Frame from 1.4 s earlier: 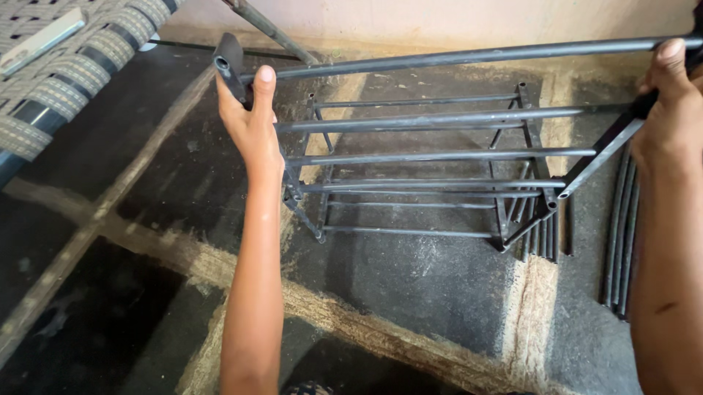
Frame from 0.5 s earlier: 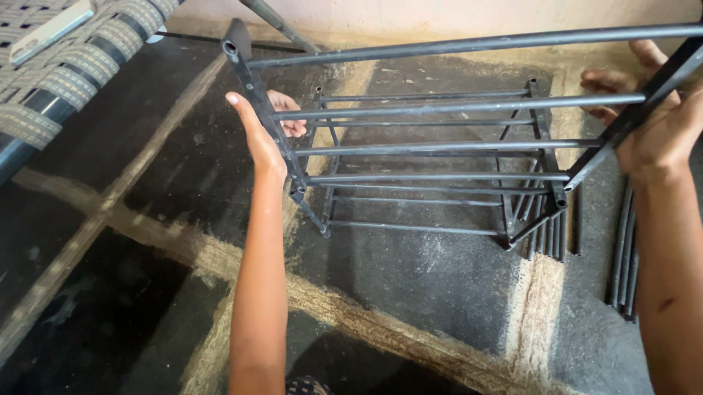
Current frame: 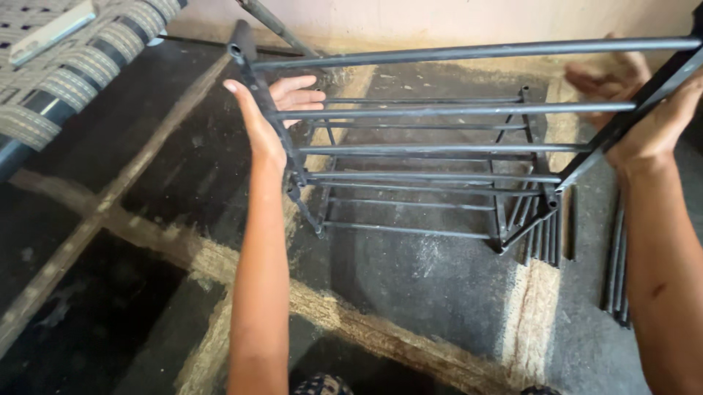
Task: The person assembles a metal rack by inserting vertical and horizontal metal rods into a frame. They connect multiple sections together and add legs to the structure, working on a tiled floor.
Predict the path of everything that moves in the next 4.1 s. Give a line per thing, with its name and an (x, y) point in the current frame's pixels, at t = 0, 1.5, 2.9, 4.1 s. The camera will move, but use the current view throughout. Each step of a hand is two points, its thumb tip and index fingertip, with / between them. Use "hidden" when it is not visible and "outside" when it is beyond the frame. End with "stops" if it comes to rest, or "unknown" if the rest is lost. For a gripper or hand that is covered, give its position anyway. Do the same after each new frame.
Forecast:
black four-bar shelf panel: (439, 121) (426, 128) (433, 123) (434, 117)
short black rod: (571, 225) (571, 225) (571, 225) outside
left hand: (222, 85)/(312, 80) (304, 151)/(293, 153) (562, 255)/(557, 251) (546, 154)/(565, 147)
right hand: outside/(610, 53) (547, 155)/(542, 152) (590, 205)/(584, 204) (694, 170)/(664, 183)

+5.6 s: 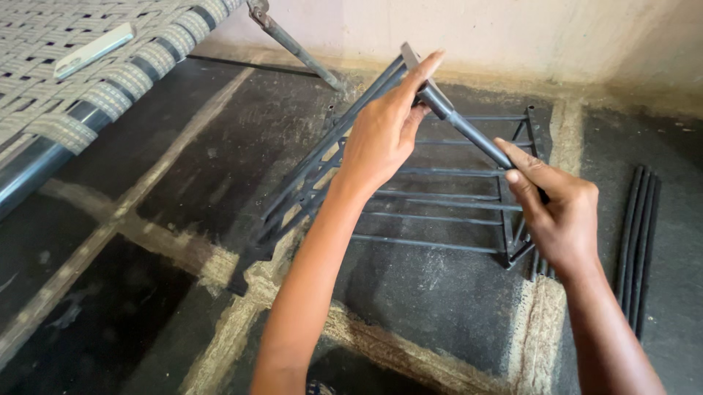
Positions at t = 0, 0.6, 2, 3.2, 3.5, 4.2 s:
black four-bar shelf panel: (335, 154) (303, 139) (337, 151) (448, 82) (437, 106) (498, 64)
short black rod: (489, 148) (502, 157) (554, 156) (620, 158) (589, 180) (466, 204)
left hand: (423, 110)/(436, 54) (440, 91)/(486, 38) (500, 101)/(541, 66) (540, 197)/(547, 174) (543, 157)/(527, 130) (443, 130)/(448, 135)
right hand: (507, 175)/(504, 149) (519, 176)/(493, 165) (559, 158)/(547, 196) (647, 145)/(616, 182) (605, 177)/(575, 200) (630, 162)/(623, 158)

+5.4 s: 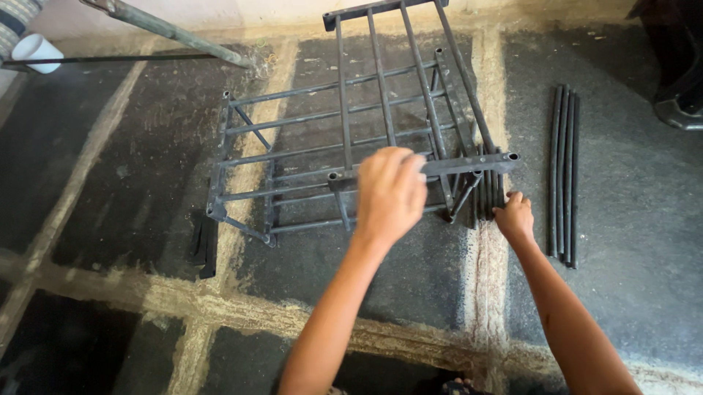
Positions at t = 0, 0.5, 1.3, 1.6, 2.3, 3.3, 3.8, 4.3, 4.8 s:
black four-bar shelf panel: (404, 93) (402, 91) (310, 67) (278, 71) (271, 62) (255, 70) (262, 69) (243, 102) (241, 98)
short black rod: (342, 208) (341, 205) (314, 255) (304, 262) (303, 266) (302, 251) (308, 254) (262, 250) (270, 261)
short black rod: (501, 181) (572, 137) (265, 218) (207, 235) (208, 213) (251, 189) (180, 217) (239, 212) (213, 228)
left hand: (421, 173)/(422, 158) (494, 168)/(484, 152) (299, 120)/(293, 77) (266, 123)/(271, 102) (259, 106)/(271, 94) (278, 111)/(280, 110) (278, 97)/(281, 98) (300, 108)/(294, 106) (308, 108)/(304, 108)
right hand: (496, 208)/(513, 194) (542, 183)/(549, 169) (419, 167)/(404, 128) (401, 155)/(382, 132) (397, 128)/(362, 121) (385, 129)/(377, 134) (402, 128)/(436, 148) (396, 148)/(414, 180) (393, 152)/(421, 188)

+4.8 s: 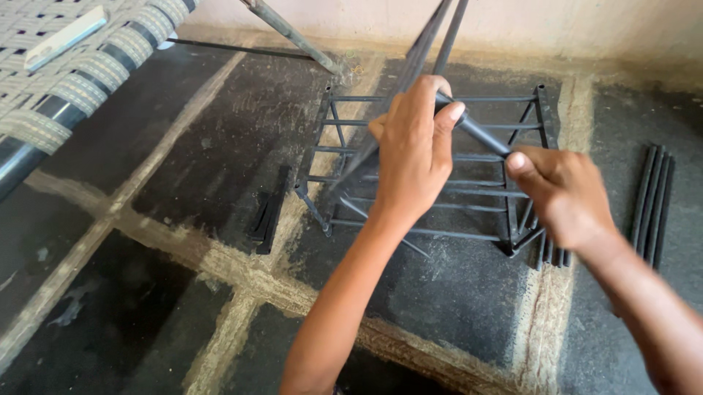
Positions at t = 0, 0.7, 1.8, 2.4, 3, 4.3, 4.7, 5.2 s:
black four-bar shelf panel: (404, 82) (415, 83) (434, 99) (463, 110) (428, 170) (433, 175) (468, 143) (451, 188)
short black rod: (387, 228) (394, 220) (379, 254) (320, 232) (336, 304) (346, 278) (415, 302) (528, 341)
short black rod: (497, 146) (493, 163) (316, 204) (218, 108) (232, 221) (251, 207) (307, 281) (394, 389)
short black rod: (575, 231) (575, 231) (575, 231) (575, 231) (575, 231) (581, 219) outside (444, 136)
left hand: (463, 100)/(455, 100) (436, 110)/(431, 108) (273, 98)/(280, 90) (276, 74)/(261, 67) (567, 190)/(557, 153) (500, 111)/(523, 86) (449, 55)/(445, 29) (408, 91)/(388, 59)
right hand: (513, 159)/(529, 198) (513, 182)/(533, 188) (590, 135)/(606, 136) (640, 79)/(623, 92) (543, 128)/(531, 127) (570, 235)/(601, 238) (699, 132)/(682, 143) (487, 179)/(471, 138)

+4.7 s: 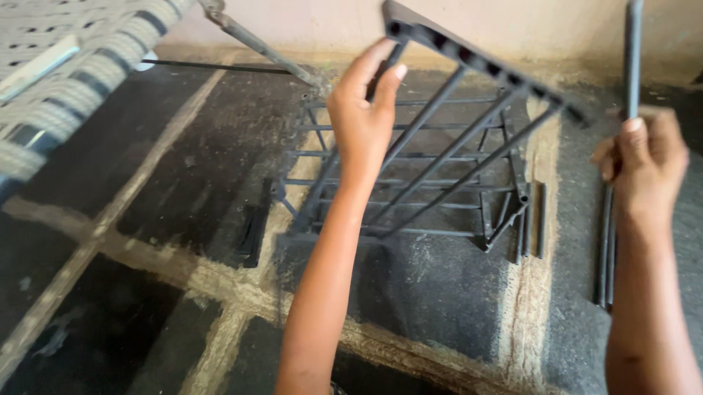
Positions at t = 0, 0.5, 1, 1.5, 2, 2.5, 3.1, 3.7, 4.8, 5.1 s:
black four-bar shelf panel: (423, 148) (411, 191) (400, 188) (395, 196) (374, 211) (374, 210) (365, 173) (378, 167) (388, 148) (383, 148)
black two-tier rack frame: (401, 170) (401, 170) (401, 170) (401, 170) (401, 170) (401, 170) (399, 138) (401, 133) (409, 131) (409, 121)
short black rod: (387, 302) (490, 329) (452, 333) (457, 327) (436, 348) (441, 327) (414, 246) (425, 232) (434, 220) (439, 200)
short black rod: (281, 291) (371, 387) (334, 380) (338, 387) hidden hidden (405, 350) (414, 338) (425, 322) (419, 295)
short black rod: (633, 77) (390, 148) (379, 142) (386, 116) (387, 104) (410, 99) (428, 88) (453, 112) (477, 125) (450, 166)
left hand: (396, 70)/(389, 46) (363, 104)/(341, 76) (357, 116)/(343, 83) (356, 103)/(328, 69) (344, 101)/(328, 62) (339, 87)/(342, 57) (345, 81)/(344, 58) (371, 80)/(385, 93) (384, 101)/(394, 111) (363, 128)/(378, 133)
right hand: (632, 123)/(621, 134) (437, 182)/(418, 145) (440, 167)/(416, 142) (477, 123)/(430, 110) (476, 106)/(415, 88) (493, 111)/(465, 93) (471, 105)/(470, 78) (506, 129)/(528, 141) (530, 130)/(549, 157) (486, 182)/(519, 195)

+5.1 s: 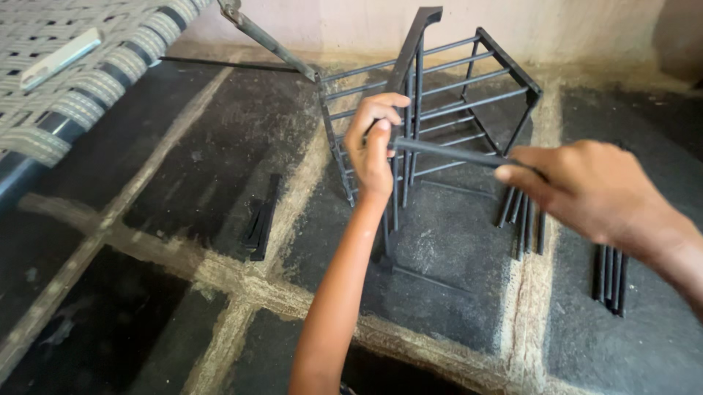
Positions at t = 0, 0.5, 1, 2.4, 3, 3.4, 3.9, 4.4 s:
black four-bar shelf panel: (402, 137) (415, 131) (504, 135) (499, 154) (500, 152) (479, 145) (465, 144) (473, 152)
short black rod: (456, 189) (459, 180) hidden (427, 270) (447, 269) (410, 255) (413, 266) (410, 268)
short black rod: (434, 282) (454, 275) (561, 299) (638, 222) (631, 195) (569, 198) (563, 193) (557, 203)
short black rod: (467, 157) (510, 164) (645, 192) (700, 84) (680, 70) (663, 104) (599, 78) (596, 86)
short black rod: (542, 223) (542, 223) (542, 223) (578, 231) (569, 211) (500, 176) (423, 181) (416, 173)
left hand: (383, 116)/(397, 122) (403, 112)/(412, 102) (504, 129)/(516, 70) (410, 198)/(406, 178) (407, 170)/(407, 157) (383, 153)/(396, 162) (375, 153)/(384, 145) (387, 152)/(394, 135)
right hand: (503, 173)/(534, 187) (548, 185)/(557, 186) (701, 230)/(700, 209) (556, 252)/(583, 257) (558, 254)/(554, 255) (500, 218)/(504, 193) (439, 208)/(433, 177) (443, 206)/(434, 171)

